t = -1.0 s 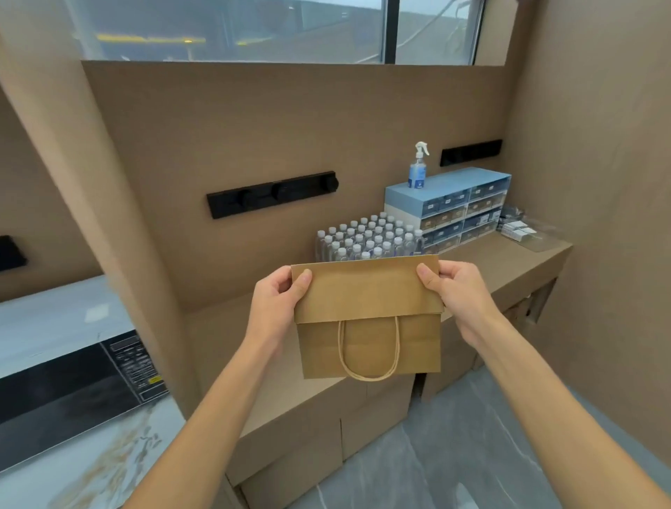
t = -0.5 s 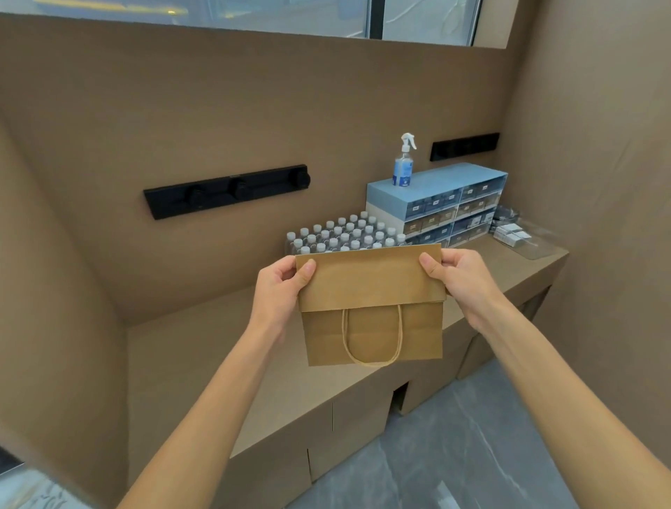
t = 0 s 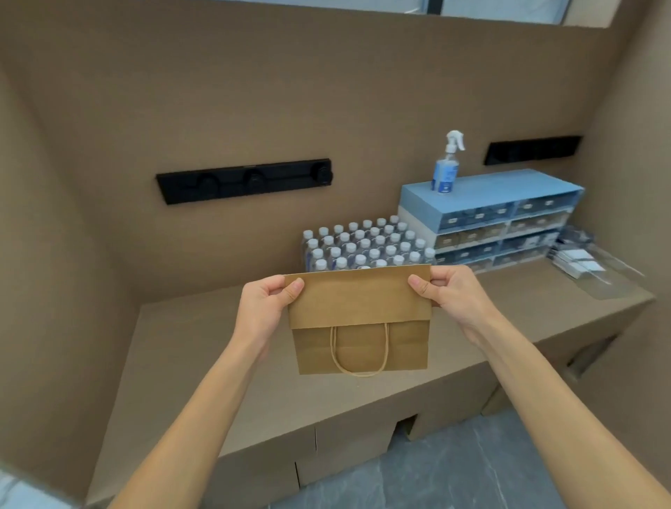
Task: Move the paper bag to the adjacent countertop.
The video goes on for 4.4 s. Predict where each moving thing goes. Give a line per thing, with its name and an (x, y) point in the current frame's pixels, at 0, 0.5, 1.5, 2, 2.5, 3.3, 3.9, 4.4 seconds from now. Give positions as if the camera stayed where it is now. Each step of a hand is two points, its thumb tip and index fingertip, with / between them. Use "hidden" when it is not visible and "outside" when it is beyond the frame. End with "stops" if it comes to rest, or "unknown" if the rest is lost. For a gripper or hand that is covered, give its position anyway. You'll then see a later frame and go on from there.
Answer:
brown paper bag: (361, 320) (368, 305) (308, 307) (319, 334) stops
left hand: (301, 282)/(311, 283) (304, 287)/(311, 287) (267, 305)/(270, 302) (280, 336)/(284, 330) (284, 335)/(291, 336) (286, 335)/(294, 333) (282, 332)/(290, 333) (266, 344)/(287, 334)
right hand: (408, 278)/(402, 274) (391, 265)/(386, 265) (335, 291)/(334, 293) (341, 323)/(346, 324) (340, 323)/(340, 324) (324, 323)/(320, 327) (325, 319)/(331, 321) (348, 318)/(338, 324)

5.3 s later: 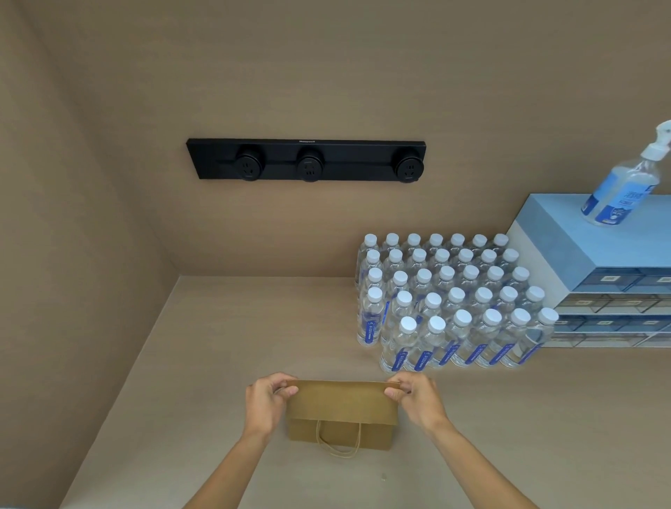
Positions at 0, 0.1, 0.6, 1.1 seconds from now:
left hand: (293, 392)/(300, 385) (293, 391)/(300, 385) (294, 392)/(300, 385) (311, 368)/(311, 354)
right hand: (387, 394)/(384, 394) (390, 393)/(385, 395) (399, 387)/(388, 394) (379, 375)/(381, 342)

